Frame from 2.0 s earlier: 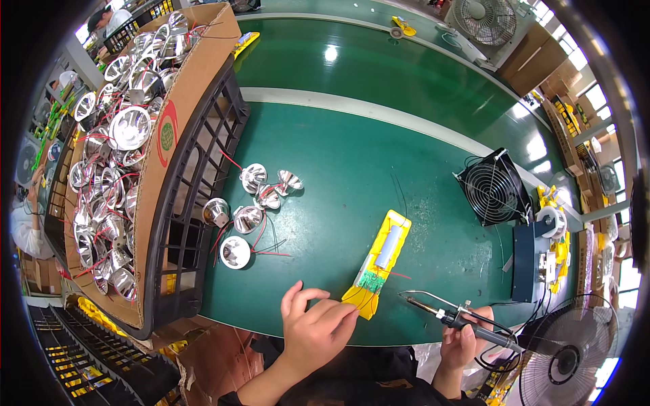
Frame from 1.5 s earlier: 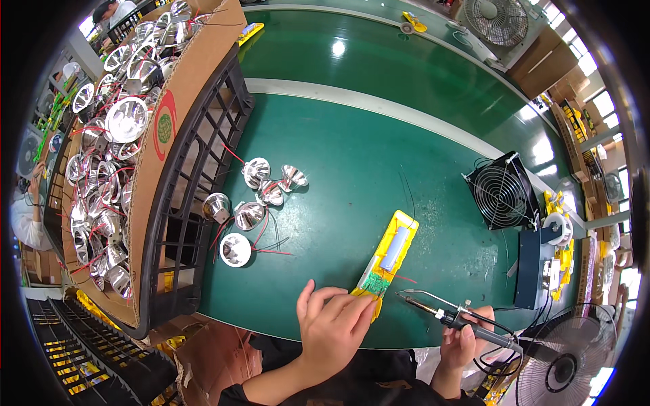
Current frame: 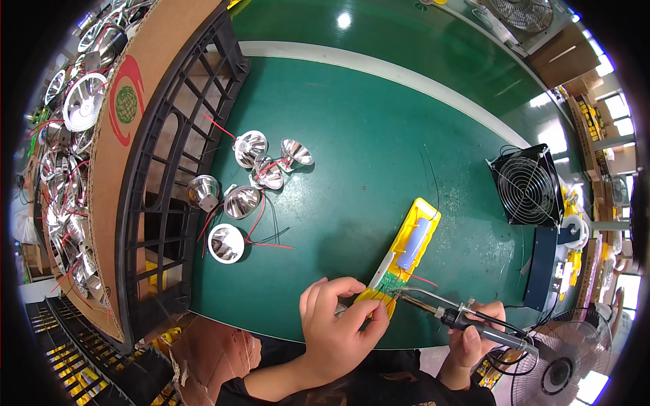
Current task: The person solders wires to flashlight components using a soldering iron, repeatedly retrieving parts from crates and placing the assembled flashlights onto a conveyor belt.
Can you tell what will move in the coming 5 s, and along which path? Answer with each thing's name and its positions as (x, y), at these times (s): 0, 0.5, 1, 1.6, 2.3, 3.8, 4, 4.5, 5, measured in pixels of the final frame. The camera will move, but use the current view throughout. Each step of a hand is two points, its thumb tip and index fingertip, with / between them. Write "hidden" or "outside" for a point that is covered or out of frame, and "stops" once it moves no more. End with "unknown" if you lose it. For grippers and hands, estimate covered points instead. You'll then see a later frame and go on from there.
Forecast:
soldering iron: (472, 325) (472, 326) (477, 329) (518, 332) (512, 331) (473, 280) (473, 281) (492, 278) (471, 285)
yellow flashlight body: (404, 258) (404, 258) (405, 257) (419, 273) (359, 302) (369, 284) stops
left hand: (374, 307)/(374, 304) (375, 307)/(374, 305) (372, 305)/(372, 305) (376, 279)/(402, 252) (333, 308)/(353, 296) (370, 307)/(362, 308) (368, 309)/(360, 312) (368, 308)/(368, 301) (371, 306)/(363, 306)
right hand: (471, 327)/(474, 311) (469, 329)/(472, 313) (481, 334)/(483, 318) (525, 337)/(521, 321) (518, 336)/(514, 317) (474, 286)/(474, 268) (476, 287)/(475, 268) (498, 282)/(494, 261) (474, 288)/(474, 270)

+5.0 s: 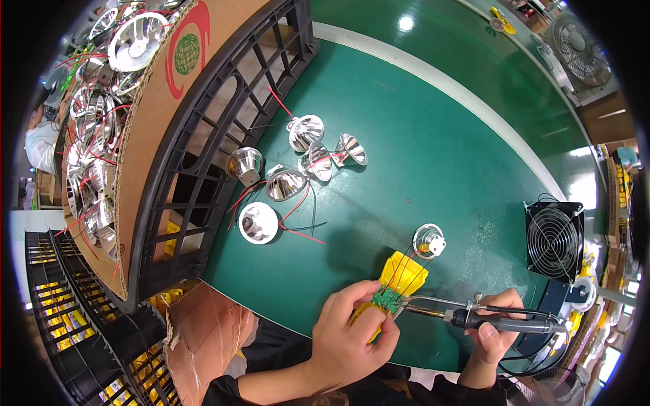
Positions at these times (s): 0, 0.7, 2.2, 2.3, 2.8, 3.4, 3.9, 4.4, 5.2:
soldering iron: (483, 321) (482, 320) (488, 326) (496, 325) (508, 334) (501, 345) (501, 342) (487, 323) (478, 319)
yellow flashlight body: (386, 296) (388, 297) (391, 296) (392, 297) (391, 304) (360, 305) (360, 305) (367, 297) (370, 294)
left hand: (385, 317)/(379, 316) (383, 318)/(380, 317) (384, 315)/(381, 319) (384, 316)/(381, 319) (387, 328)/(377, 314) (263, 309)/(267, 299) (354, 361)/(354, 363) (372, 318)/(370, 317) (370, 316)/(371, 312)
right hand: (486, 325)/(489, 307) (484, 325)/(487, 307) (491, 331)/(496, 312) (501, 331)/(505, 312) (513, 342)/(517, 320) (511, 354)/(512, 334) (507, 352)/(510, 328) (489, 326)/(491, 311) (476, 323)/(479, 309)

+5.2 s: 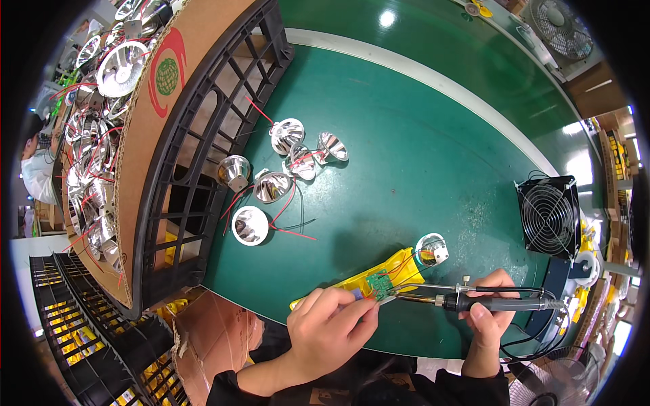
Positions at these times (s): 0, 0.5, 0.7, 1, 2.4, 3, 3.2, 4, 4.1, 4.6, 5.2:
soldering iron: (475, 302) (511, 319) (516, 323) (511, 318) hidden hidden hidden (517, 317) (520, 323) (526, 354) (527, 339)
yellow flashlight body: (362, 285) (364, 287) (368, 293) (391, 263) outside stops
yellow flashlight body: hidden hidden hidden hidden (100, 367) (92, 357) (89, 354) (391, 255) (408, 250) (406, 268) (392, 278)
silver reflector with wires: (432, 250) (432, 250) (432, 250) (435, 241) outside stops
left hand: (367, 308)/(367, 304) (367, 305)/(365, 302) (360, 314)/(358, 298) (369, 282)/(362, 249) (69, 359)/(80, 366) (103, 332)/(88, 332) (74, 334)/(66, 340) (399, 286)/(374, 239) (413, 280)/(395, 234) (401, 284)/(423, 270) (315, 177)/(302, 158)
right hand: (473, 306)/(475, 292) (518, 327)/(519, 306) (526, 331)/(524, 312) (520, 322)/(516, 310) (504, 290)/(506, 286) (505, 287)/(505, 287) (505, 288)/(503, 289) (524, 316)/(521, 306) (527, 323)/(524, 313) (527, 357)/(534, 350) (533, 348)/(532, 331)

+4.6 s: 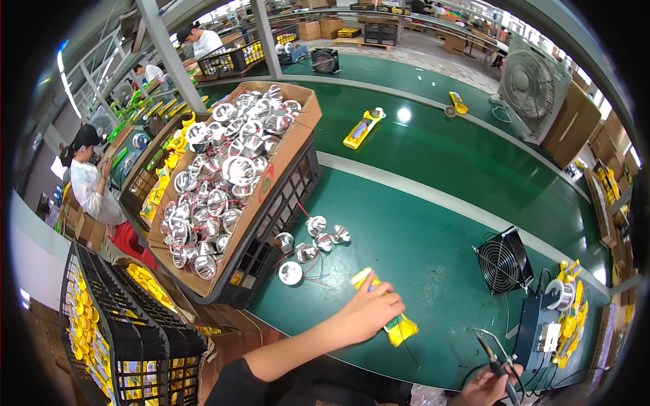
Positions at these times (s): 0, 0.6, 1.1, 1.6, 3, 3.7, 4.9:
soldering iron: (498, 369) (491, 354) (485, 356) (441, 328) (428, 327) (446, 330) (415, 322)
yellow flashlight body: (386, 308) (374, 309) (374, 309) (374, 309) (373, 303) (371, 305) (350, 299)
silver reflector with wires: (341, 234) (340, 236) (322, 304) (340, 346) hidden hidden (317, 334)
left hand: (383, 318)/(398, 309) (331, 249)/(324, 238) (326, 291)/(326, 285) (356, 337)/(352, 335) (359, 338)/(355, 338) (352, 340)/(349, 324) (341, 341)/(340, 333)
right hand: (499, 372)/(507, 366) (498, 359)/(497, 348) (495, 358)/(493, 349) (440, 328)/(446, 322) (424, 328)/(431, 321) (451, 332)/(457, 323) (413, 324)/(421, 317)

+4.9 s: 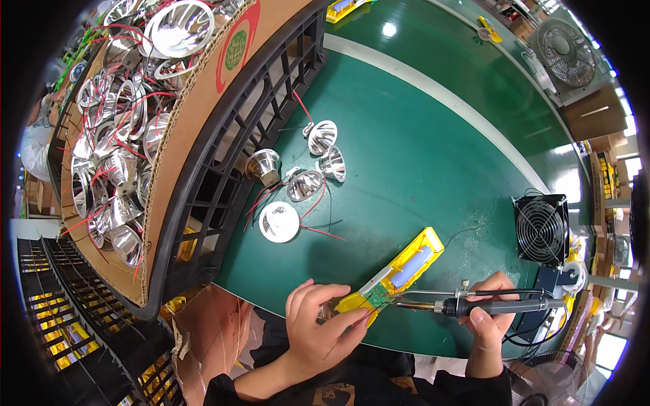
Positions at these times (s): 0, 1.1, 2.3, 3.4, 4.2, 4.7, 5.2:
soldering iron: (473, 307) (465, 317) (507, 323) hidden hidden hidden (512, 319)
yellow flashlight body: (394, 277) (392, 277) (422, 268) (437, 21) stops
yellow flashlight body: hidden hidden hidden hidden (70, 340) hidden (435, 288)
left hand: (359, 320)/(361, 313) (363, 318)/(365, 310) (378, 296)/(370, 264) unknown
right hand: (475, 313)/(477, 297) (455, 323)/(463, 308) (513, 329)/(512, 312) (500, 292)/(501, 285) (489, 276)/(488, 270) (493, 281)/(491, 273) (517, 329)/(517, 322)

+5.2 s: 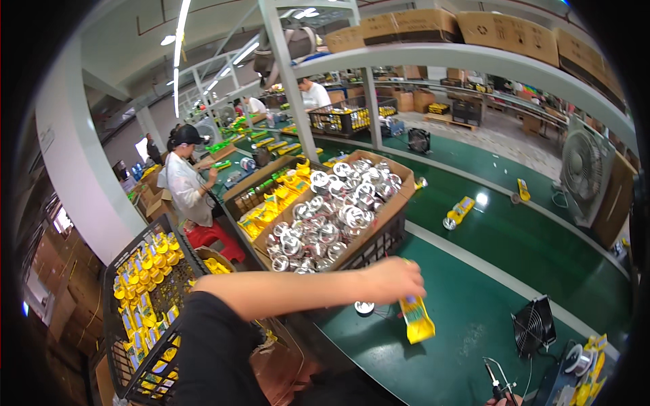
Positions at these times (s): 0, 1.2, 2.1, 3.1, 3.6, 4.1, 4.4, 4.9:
soldering iron: (499, 391) outside (445, 395) (444, 396) (452, 399) stops
yellow flashlight body: (413, 313) (424, 347) (424, 348) (425, 354) stops
left hand: (402, 298)/(414, 294) (368, 294)/(369, 294) (396, 373)/(395, 370) (396, 372)/(394, 369) (391, 377)/(392, 369) (381, 386)/(387, 376) (385, 386)/(387, 378) (396, 373)/(394, 369)
right hand: (503, 398)/(506, 395) outside (444, 390)/(452, 395) (443, 392)/(452, 394) (450, 395)/(458, 399) stops

